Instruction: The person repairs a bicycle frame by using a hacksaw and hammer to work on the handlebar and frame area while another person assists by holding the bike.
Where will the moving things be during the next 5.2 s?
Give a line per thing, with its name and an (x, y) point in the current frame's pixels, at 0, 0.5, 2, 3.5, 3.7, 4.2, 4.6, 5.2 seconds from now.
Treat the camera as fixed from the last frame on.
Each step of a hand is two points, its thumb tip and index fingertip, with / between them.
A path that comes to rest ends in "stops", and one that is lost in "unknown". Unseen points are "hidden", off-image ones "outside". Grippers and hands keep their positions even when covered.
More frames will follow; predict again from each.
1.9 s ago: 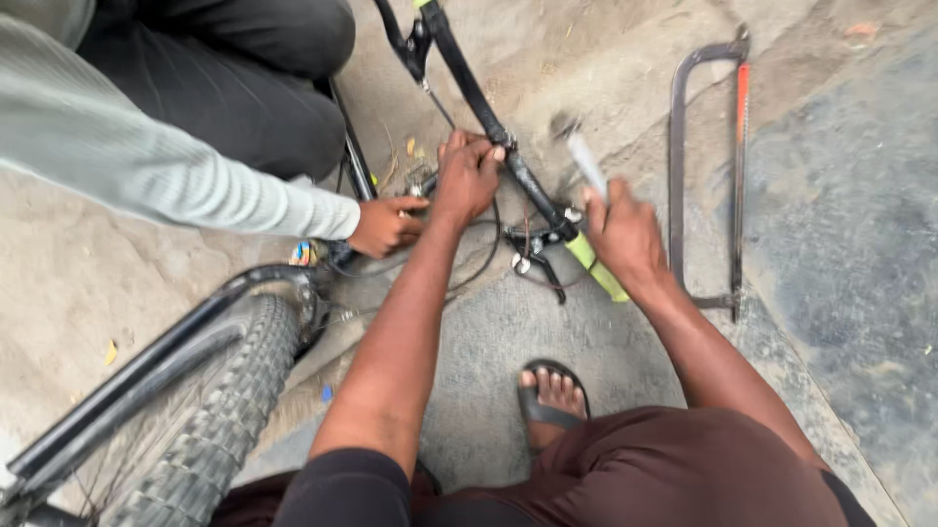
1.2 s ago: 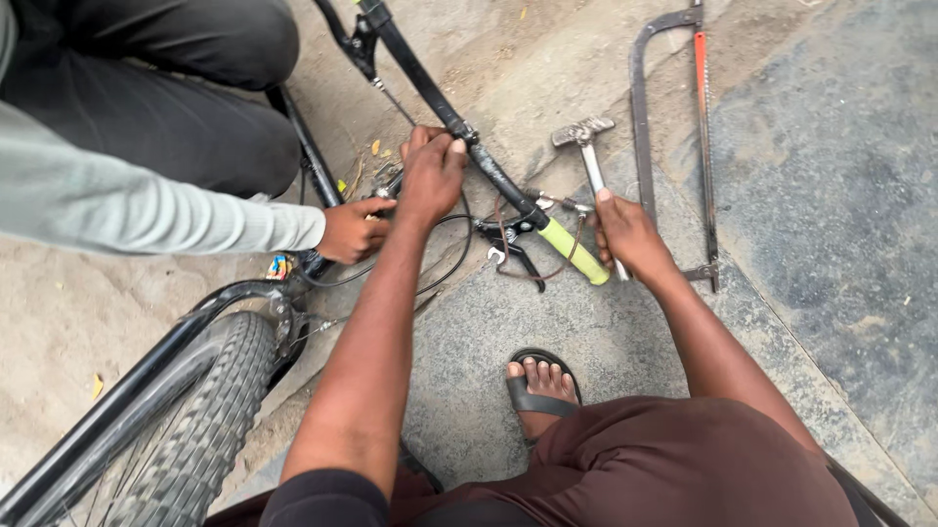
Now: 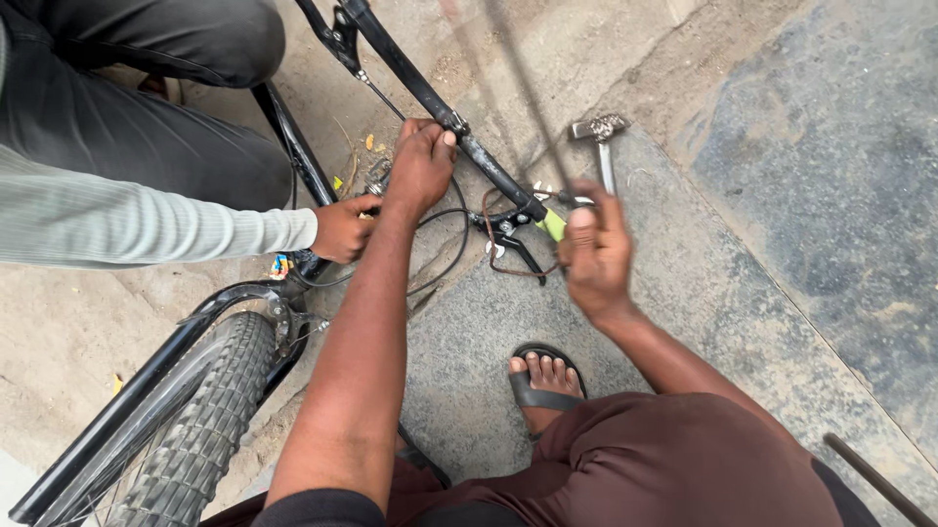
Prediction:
hacksaw with orange blade: (513, 95) (465, 99) (492, 180) (452, 93) (449, 102) (459, 96) (454, 94) (439, 92)
left hand: (450, 135)/(448, 151) (447, 136)/(443, 155) (427, 141)/(428, 142) (440, 139)/(437, 138) (442, 144)/(438, 150) (433, 138)/(431, 140) (436, 142)/(434, 148) (433, 143)/(431, 141)
right hand: (579, 213)/(575, 187) (536, 208)/(527, 178) (571, 290)/(566, 260) (515, 195)/(511, 164) (519, 223)/(511, 188) (523, 206)/(510, 180) (513, 198)/(506, 166) (507, 200)/(500, 168)

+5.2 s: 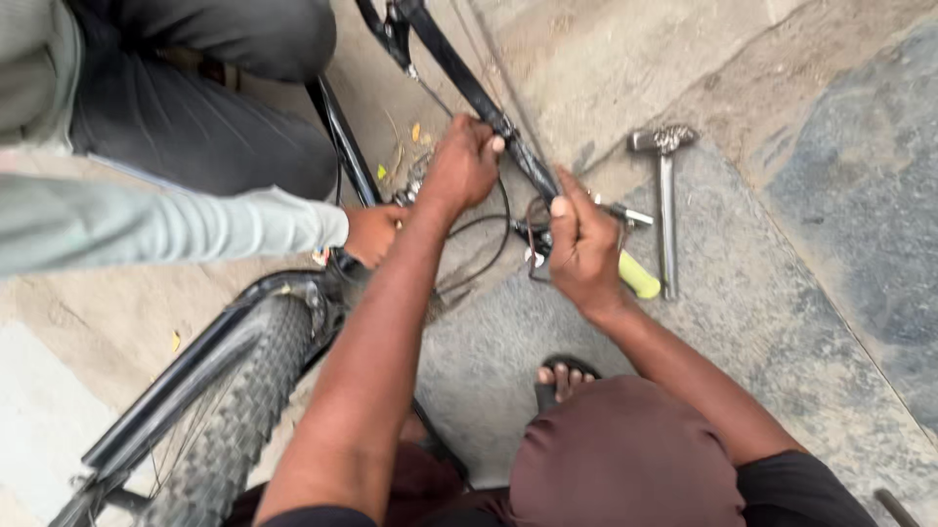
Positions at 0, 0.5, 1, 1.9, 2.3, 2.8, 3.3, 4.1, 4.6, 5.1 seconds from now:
metal hammer: (667, 201) (667, 201) (667, 201) (667, 201) (667, 201) (667, 201) (667, 201) (583, 161) (583, 126) (614, 112)
hacksaw with orange blade: (506, 91) (515, 113) (528, 127) (543, 141) (534, 129) (664, 152) (774, 168) (736, 136) stops
left hand: (492, 137)/(490, 135) (491, 138)/(489, 139) (489, 143)/(492, 141) (496, 146)/(493, 145) (498, 143)/(490, 140) (501, 146)/(496, 154) (509, 145)/(499, 159) (494, 141)/(493, 164) (497, 133)/(494, 158) (502, 134)/(497, 157)
right hand: (560, 207)/(558, 172) (572, 219)/(573, 186) (578, 244)/(576, 198) (604, 263)/(594, 228) (580, 233)/(577, 197) (666, 265)/(683, 221) (731, 277)/(746, 261) (587, 220)/(607, 181) (606, 191)/(613, 150) (627, 189)/(637, 143)

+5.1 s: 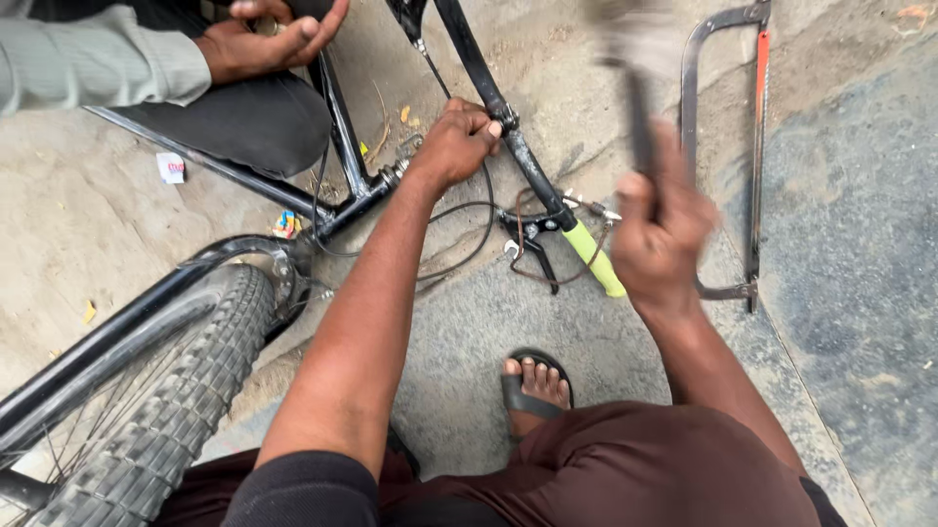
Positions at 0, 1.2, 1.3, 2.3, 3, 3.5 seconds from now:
metal hammer: (640, 110) (669, 174) (668, 212) (719, 343) (674, 358) (674, 358)
left hand: (500, 125)/(491, 148) (503, 130)/(490, 136) (504, 133)/(486, 132) (528, 224)/(524, 199) (501, 198)/(491, 186) (461, 224)/(449, 218)
right hand: (631, 190)/(650, 146) (652, 224)/(659, 203) (652, 257)/(657, 238) (689, 353)/(712, 344) (571, 389)/(627, 312) (540, 375)/(616, 312)

